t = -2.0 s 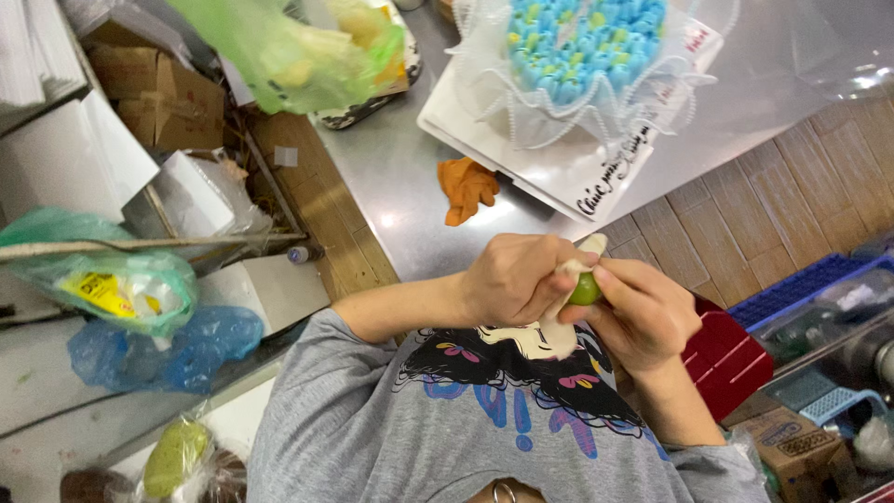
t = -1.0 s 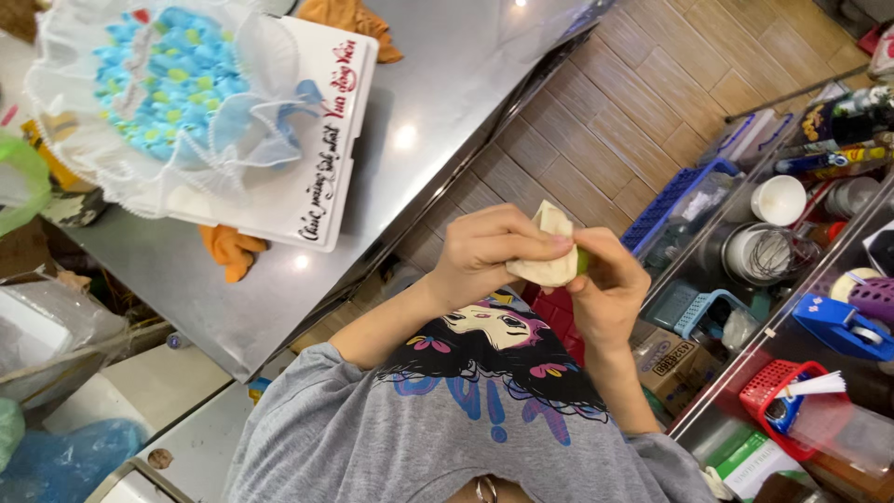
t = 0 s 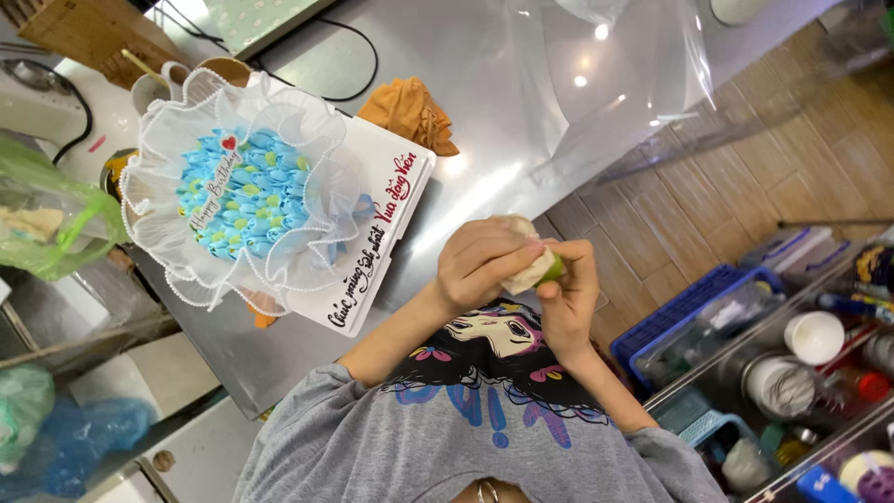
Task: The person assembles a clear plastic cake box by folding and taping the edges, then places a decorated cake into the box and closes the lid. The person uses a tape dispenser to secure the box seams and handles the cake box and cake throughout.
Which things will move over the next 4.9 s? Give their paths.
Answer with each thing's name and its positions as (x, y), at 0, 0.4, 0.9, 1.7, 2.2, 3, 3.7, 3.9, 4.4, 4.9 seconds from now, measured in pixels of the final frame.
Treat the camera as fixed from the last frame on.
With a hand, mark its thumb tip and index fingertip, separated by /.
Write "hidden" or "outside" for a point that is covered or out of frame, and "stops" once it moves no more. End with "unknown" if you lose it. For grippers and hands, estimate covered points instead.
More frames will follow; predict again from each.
small green fruit: (553, 267) (597, 202) (629, 160) (640, 138) hidden hidden hidden hidden hidden hidden
crumpled beige tissue: (525, 258) (588, 172) (621, 135) (645, 171) (568, 180) (594, 46) stops
clear plastic cake box: (615, 84) (615, 84) (615, 84) (615, 84) (615, 84) (615, 84) (656, 50) (662, 48) (671, 45) (662, 52)
left hand: (536, 261)/(541, 242) (584, 214)/(593, 205) (622, 182)/(634, 164) (631, 196)/(642, 181) (551, 188)/(548, 182) (501, 85)/(472, 70) (617, 127)/(640, 78) (611, 132)/(640, 96) (643, 136)/(651, 127) (630, 126)/(640, 119)
right hand: (546, 293)/(547, 254) (627, 216)/(609, 192) (643, 168)/(614, 140) (654, 141)/(622, 142) outside (749, 223)/(699, 202) (708, 164)/(714, 150) (696, 139)/(703, 133) (660, 135)/(665, 133) (686, 178)/(695, 146)

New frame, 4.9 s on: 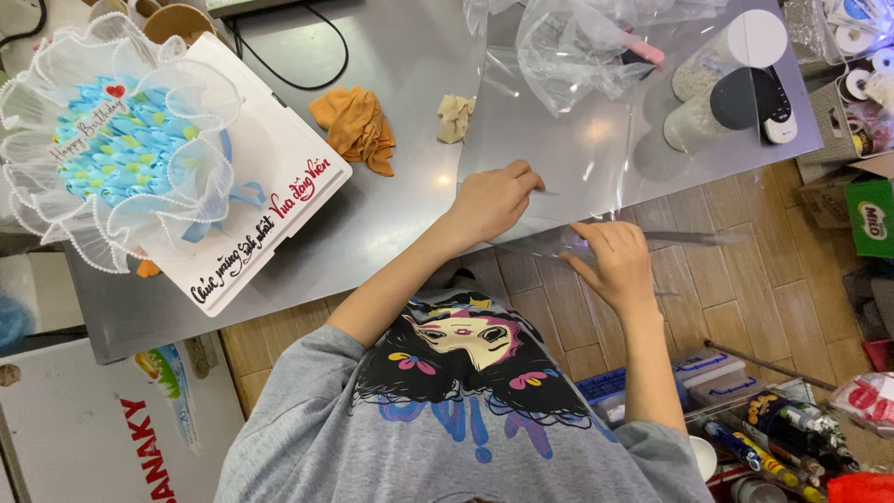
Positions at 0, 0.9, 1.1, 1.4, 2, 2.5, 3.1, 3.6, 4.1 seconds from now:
left hand: (525, 194)/(536, 190) (559, 182)/(550, 184) (559, 187)/(550, 186) (551, 163)/(543, 164) (561, 178)/(554, 179) (568, 183)/(562, 183) (556, 209)/(559, 206) (556, 206)/(553, 205) (553, 207)/(564, 192)
right hand: (564, 255)/(574, 228) (562, 206)/(565, 208) (561, 203)/(566, 206) (563, 224)/(567, 207) (562, 195)/(567, 199) (574, 197)/(574, 201) (579, 203)/(582, 196) (575, 201)/(580, 198) (602, 205)/(619, 180)

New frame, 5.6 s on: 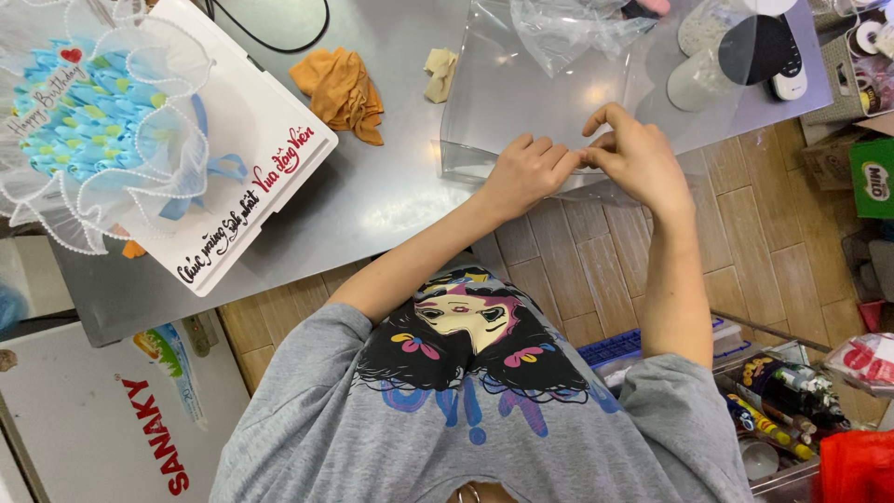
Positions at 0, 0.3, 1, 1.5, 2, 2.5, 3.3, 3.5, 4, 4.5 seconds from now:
left hand: (566, 164)/(564, 162) (567, 165)/(564, 161) (569, 179)/(572, 174) (562, 178)/(578, 171) (567, 186)/(573, 171) (444, 136)/(450, 134) (424, 123)/(435, 118) (438, 131)/(435, 128) (446, 129)/(443, 127) (452, 147)/(448, 147)
right hand: (583, 153)/(592, 134) (582, 159)/(587, 146) (598, 189)/(592, 174) (592, 191)/(587, 180) (585, 193)/(586, 175) (636, 202)/(632, 169) (678, 170)/(700, 167) (681, 166)/(697, 166) (677, 190)/(690, 175) (542, 211)/(544, 169)

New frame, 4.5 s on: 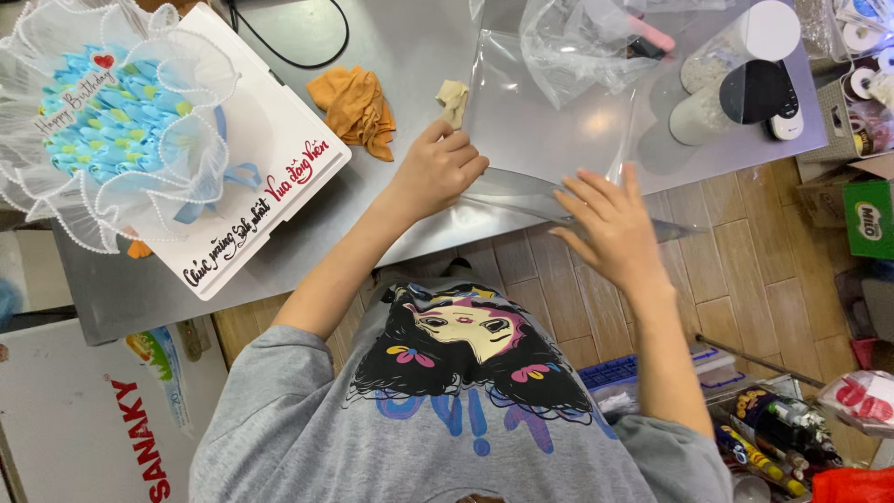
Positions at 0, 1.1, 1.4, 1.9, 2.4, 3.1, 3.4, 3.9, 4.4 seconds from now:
clear plastic cake box: (559, 129) (449, 174) (449, 174) (449, 174) (449, 174) (449, 174) (578, 124) (557, 107) (520, 102)
blue tape dispenser: hidden outside outside outside outside (697, 314) (706, 226) (680, 124) (667, 92)
left hand: (475, 168)/(471, 169) (547, 346)/(564, 347) (577, 406)/(593, 411) (588, 441)/(603, 447) (592, 418)/(606, 420) (527, 249)/(545, 202) (490, 197)/(486, 195) (446, 167)/(445, 171) (493, 146)/(494, 144)
right hand: (559, 232)/(562, 192) (576, 382)/(589, 369) (602, 458)/(619, 452) (664, 481)/outside outside (668, 334)/(697, 329) (683, 247)/(707, 237) (652, 157)/(695, 127) (669, 128)/(662, 134)

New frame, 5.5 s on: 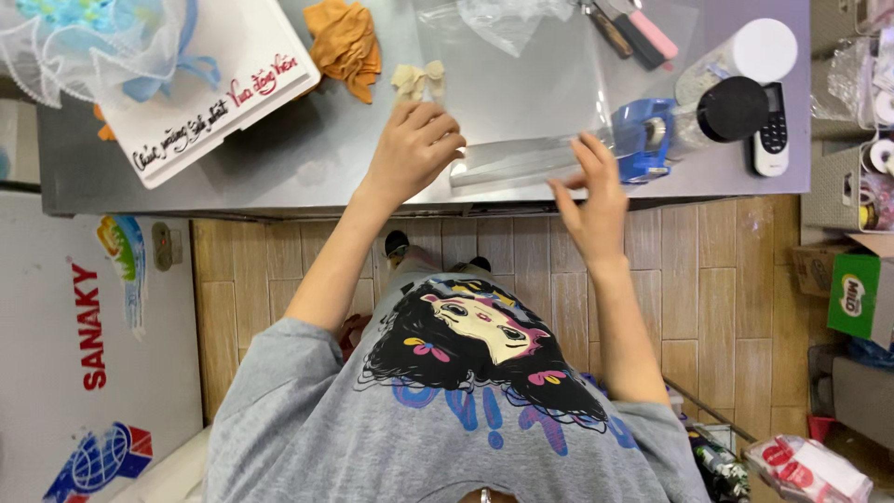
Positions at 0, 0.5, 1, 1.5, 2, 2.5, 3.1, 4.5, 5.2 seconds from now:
clear plastic cake box: (524, 98) (511, 116) (520, 114) (509, 100) (518, 98) (523, 99) (529, 103) (510, 104) (512, 100)
left hand: (462, 156)/(456, 146) (474, 126)/(454, 115) (481, 115)/(468, 105) (468, 117)/(452, 121) (470, 115)/(459, 118) (474, 117)/(460, 119) (474, 121)/(465, 117) (457, 115)/(461, 111) (461, 124)/(462, 118)
right hand: (553, 180)/(579, 143) (540, 101)/(548, 80) (549, 98)/(559, 83) (505, 169)/(500, 170) (470, 152)/(476, 156) (465, 144)/(470, 150) (469, 137)/(461, 145) (446, 130)/(469, 142) (458, 139)/(492, 138)

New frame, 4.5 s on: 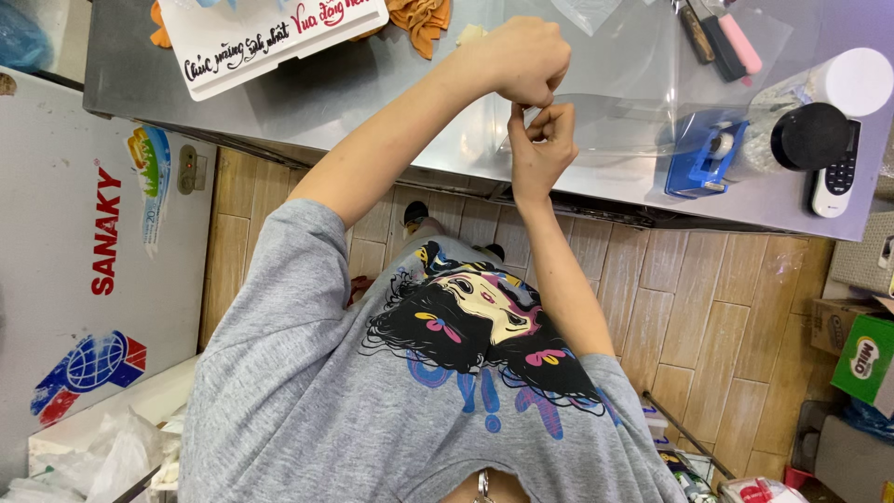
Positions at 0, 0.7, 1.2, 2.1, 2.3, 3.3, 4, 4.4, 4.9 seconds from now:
clear plastic cake box: (603, 91) (606, 88) (607, 88) (603, 89) (603, 90) (586, 97) (576, 72) stops
left hand: (529, 94)/(534, 89) (531, 104)/(534, 98) (543, 106)/(532, 102) (539, 124)/(533, 117) (533, 131)/(529, 124) (499, 82)/(504, 85) (626, 161)/(649, 112) (645, 118)/(653, 113) (661, 153)/(673, 136)
right hand: (517, 107)/(539, 124) (525, 119)/(563, 124) (540, 114)/(573, 94) (562, 118)/(567, 100) (590, 143)/(605, 117) (655, 204)/(667, 194) (625, 154)/(684, 118) (632, 143)/(696, 112) (656, 149)/(666, 148)

